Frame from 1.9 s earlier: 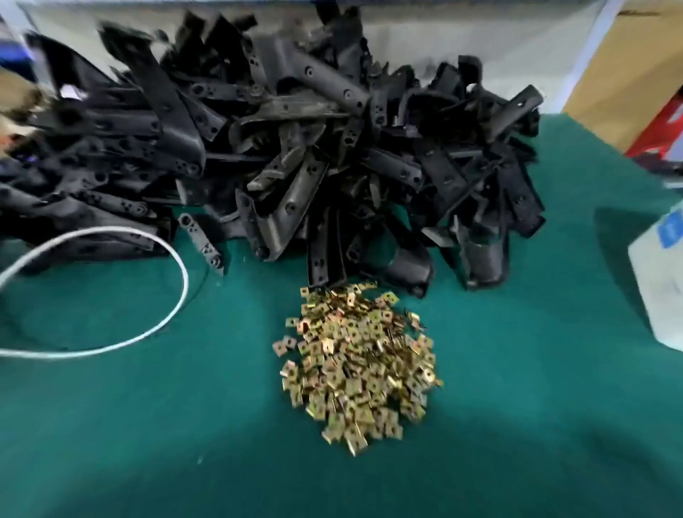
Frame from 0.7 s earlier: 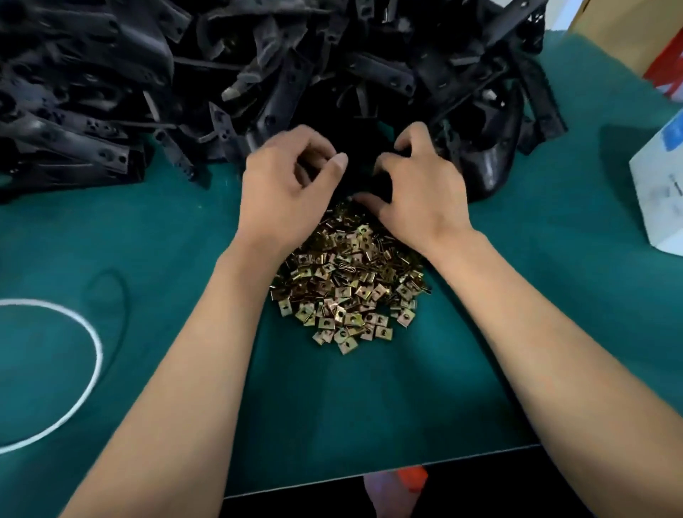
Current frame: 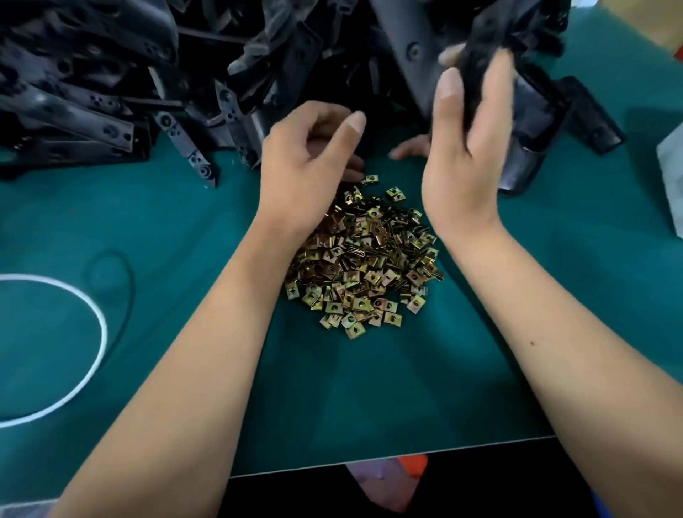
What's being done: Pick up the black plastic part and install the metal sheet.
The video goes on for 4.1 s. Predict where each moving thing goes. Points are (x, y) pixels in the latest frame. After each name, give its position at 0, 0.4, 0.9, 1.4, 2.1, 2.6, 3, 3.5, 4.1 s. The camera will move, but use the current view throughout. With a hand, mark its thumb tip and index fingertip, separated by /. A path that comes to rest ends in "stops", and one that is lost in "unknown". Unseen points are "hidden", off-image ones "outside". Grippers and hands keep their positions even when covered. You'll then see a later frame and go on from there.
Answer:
black plastic bracket: (438, 69) (302, 115) (255, 138) (259, 130) (295, 133) (266, 125) (268, 126) (272, 127) (281, 128)
brass metal clip: hidden hidden hidden (369, 183) (362, 178) (362, 178) (367, 170) (380, 173) (370, 149)
left hand: (352, 121)/(349, 123) (337, 131)/(325, 123) (288, 139)/(291, 122) (326, 152)/(319, 133) (355, 167)/(330, 144) (329, 144)/(315, 139) (333, 146)/(318, 137) (337, 150)/(322, 133) (339, 156)/(334, 139)
right hand: (445, 80)/(441, 62) (361, 132)/(374, 109) (346, 203)/(356, 203) (371, 170)/(368, 165) (368, 176)/(371, 175) (370, 181)/(364, 177) (376, 165)/(374, 173) (386, 178)/(407, 189) (371, 159)/(368, 141)

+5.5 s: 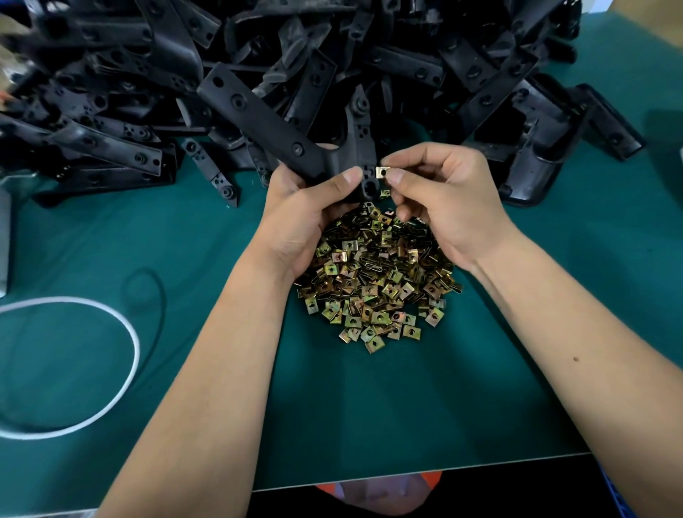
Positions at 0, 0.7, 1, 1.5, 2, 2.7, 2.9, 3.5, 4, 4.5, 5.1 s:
black plastic bracket: (305, 150) (310, 149) (322, 151) (303, 140) (291, 164) (275, 164) (273, 163) (283, 163) (297, 166) (306, 169) (303, 171)
brass metal clip: (382, 172) (385, 172) (381, 179) (371, 165) (360, 164) (342, 173) (340, 172) (347, 178) (362, 194) (369, 202) (360, 211)
brass metal clip: hidden hidden hidden hidden hidden (376, 185) (369, 202) (390, 168) (383, 164) (379, 159) (373, 173)
left hand: (358, 179)/(353, 158) (363, 178)/(364, 158) (367, 180)/(367, 160) (357, 174)/(336, 156) (348, 172)/(323, 162) (326, 160)/(318, 150) (324, 157)/(316, 149) (333, 160)/(321, 151) (350, 174)/(340, 156) (359, 181)/(347, 164) (351, 188)/(347, 167)
right hand: (388, 179)/(383, 170) (391, 175)/(404, 149) (387, 180)/(393, 145) (392, 161)/(393, 151) (371, 213)/(375, 211) (378, 194)/(372, 173) (366, 203)/(377, 193) (393, 180)/(384, 153) (388, 171)/(389, 159) (386, 168)/(384, 158) (377, 179)/(386, 161)

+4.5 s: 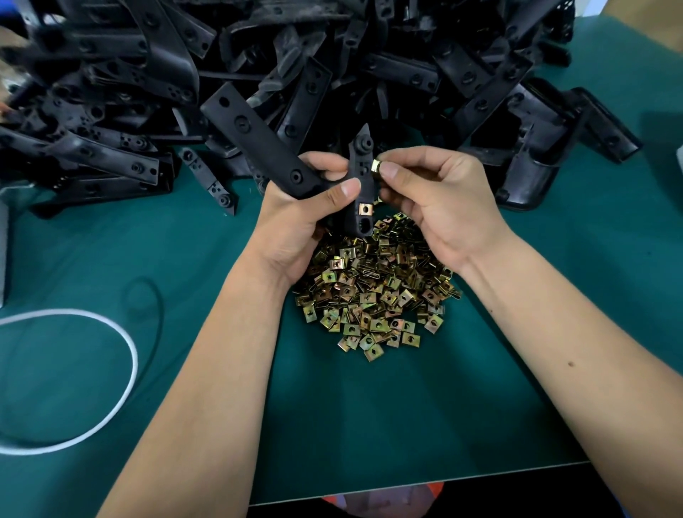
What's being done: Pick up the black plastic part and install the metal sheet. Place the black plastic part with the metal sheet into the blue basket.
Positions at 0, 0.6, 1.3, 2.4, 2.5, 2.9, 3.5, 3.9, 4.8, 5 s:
black plastic bracket: (302, 177) (299, 180) (318, 170) outside outside hidden hidden hidden hidden hidden
brass metal clip: (376, 166) (370, 180) (383, 165) hidden hidden hidden hidden hidden hidden hidden
black plastic bracket: hidden hidden hidden hidden hidden hidden hidden (352, 155) (289, 175) (282, 177)
left hand: (355, 188)/(343, 171) (347, 195)/(343, 175) (375, 191)/(359, 181) outside outside outside (285, 169)/(282, 163) (310, 172)/(305, 170) (309, 156)/(285, 152) (296, 160)/(291, 161)
right hand: (382, 175)/(381, 165) (374, 186)/(383, 168) (382, 166)/(394, 158) outside outside outside (337, 194)/(345, 179) (356, 169)/(370, 171) (315, 241)/(314, 218) (355, 162)/(365, 172)

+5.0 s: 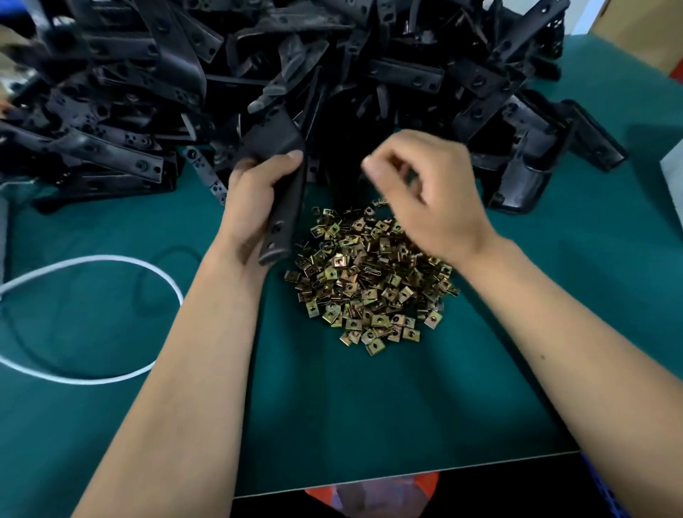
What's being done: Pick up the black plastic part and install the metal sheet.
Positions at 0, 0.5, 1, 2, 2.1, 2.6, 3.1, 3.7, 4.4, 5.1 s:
black plastic bracket: (286, 176) (305, 179) (291, 177) (265, 193) (265, 190) (267, 191) (332, 176) (359, 185) (360, 186) (366, 186)
left hand: (301, 160)/(295, 161) (266, 134)/(298, 130) (306, 156)/(301, 142) (377, 185)/(368, 175) (383, 193)/(369, 180) (367, 182)/(339, 113) (383, 188)/(311, 116) (397, 208)/(346, 134) (399, 205)/(351, 130) (406, 211)/(361, 132)
right hand: (360, 162)/(368, 172) (388, 202)/(389, 200) (395, 206)/(377, 208) (380, 181)/(383, 170) (380, 182)/(384, 176) (388, 177)/(392, 180) (389, 173)/(383, 170) (389, 175)/(391, 161) (390, 178)/(389, 171) (388, 180)/(400, 170)

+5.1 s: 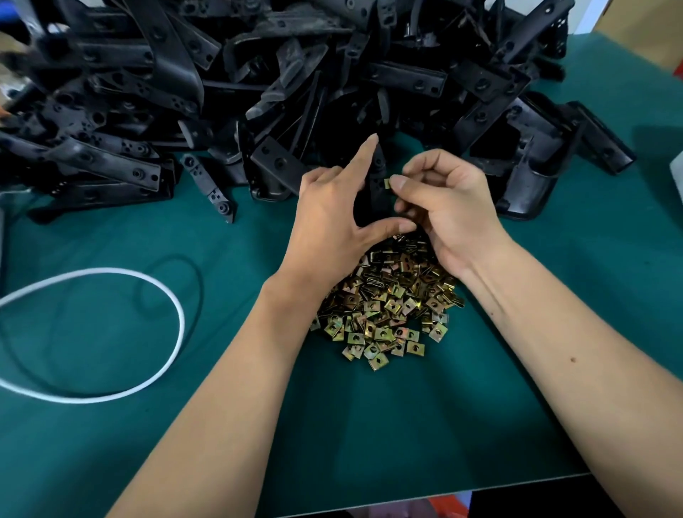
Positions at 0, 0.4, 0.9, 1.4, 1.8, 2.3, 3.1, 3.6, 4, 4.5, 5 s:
black plastic bracket: (368, 194) (372, 197) (366, 205) (372, 209) (369, 206) (312, 178) (340, 186) (339, 186) (345, 188) stops
brass metal clip: (388, 184) (379, 187) (375, 189) (384, 185) (380, 184) (311, 158) (343, 163) (341, 162) (350, 165) (357, 166) (359, 167)
brass metal clip: hidden hidden hidden hidden hidden hidden hidden (386, 180) (381, 189) (380, 195) (377, 199)
left hand: (410, 219)/(362, 139) (415, 215)/(363, 142) (411, 243)/(360, 138) (411, 246)/(362, 156) (410, 244)/(360, 152) (354, 184)/(277, 140) (382, 202)/(312, 143) (379, 201)/(315, 140) (386, 216)/(324, 143) (389, 221)/(329, 142) (389, 222)/(331, 142)
right hand: (390, 188)/(403, 178) (383, 187)/(381, 183) (381, 180)/(378, 191) (390, 179)/(386, 193) (388, 175)/(383, 191) (384, 223)/(388, 223) (381, 201)/(379, 199) (390, 186)/(387, 186) (384, 200)/(383, 185) (386, 197)/(383, 191) (380, 200)/(381, 199)

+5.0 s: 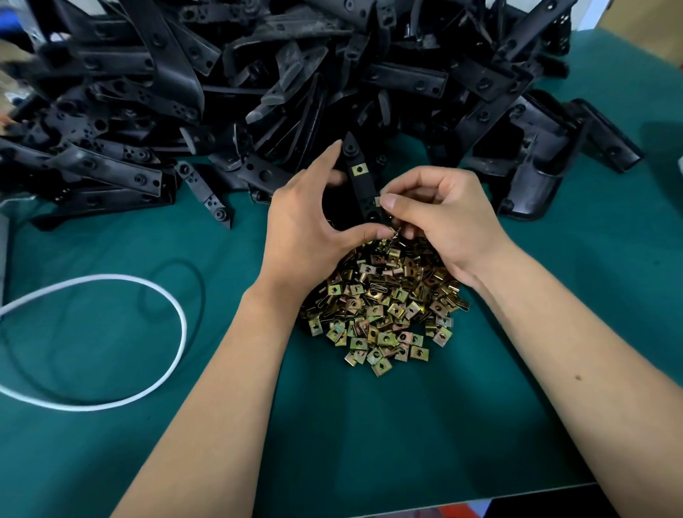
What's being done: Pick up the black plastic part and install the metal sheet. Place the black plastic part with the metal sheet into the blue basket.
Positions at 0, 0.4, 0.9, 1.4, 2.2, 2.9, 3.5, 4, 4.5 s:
black plastic bracket: (350, 192) (354, 193) (359, 197) (355, 190) outside outside outside hidden hidden
brass metal clip: (360, 169) (364, 169) (369, 175) (362, 168) (681, 130) hidden hidden hidden hidden
left hand: (391, 224)/(331, 145) (394, 227)/(334, 143) (404, 233)/(340, 146) (402, 221)/(332, 147) (584, 179)/(633, 71) outside outside (459, 156)/(474, 154) (330, 180)/(330, 172)
right hand: (381, 203)/(383, 201) (387, 201)/(391, 184) (381, 208)/(390, 187) (392, 177)/(387, 212) (639, 153)/(640, 187) outside outside (439, 212)/(428, 224) (339, 207)/(356, 173)

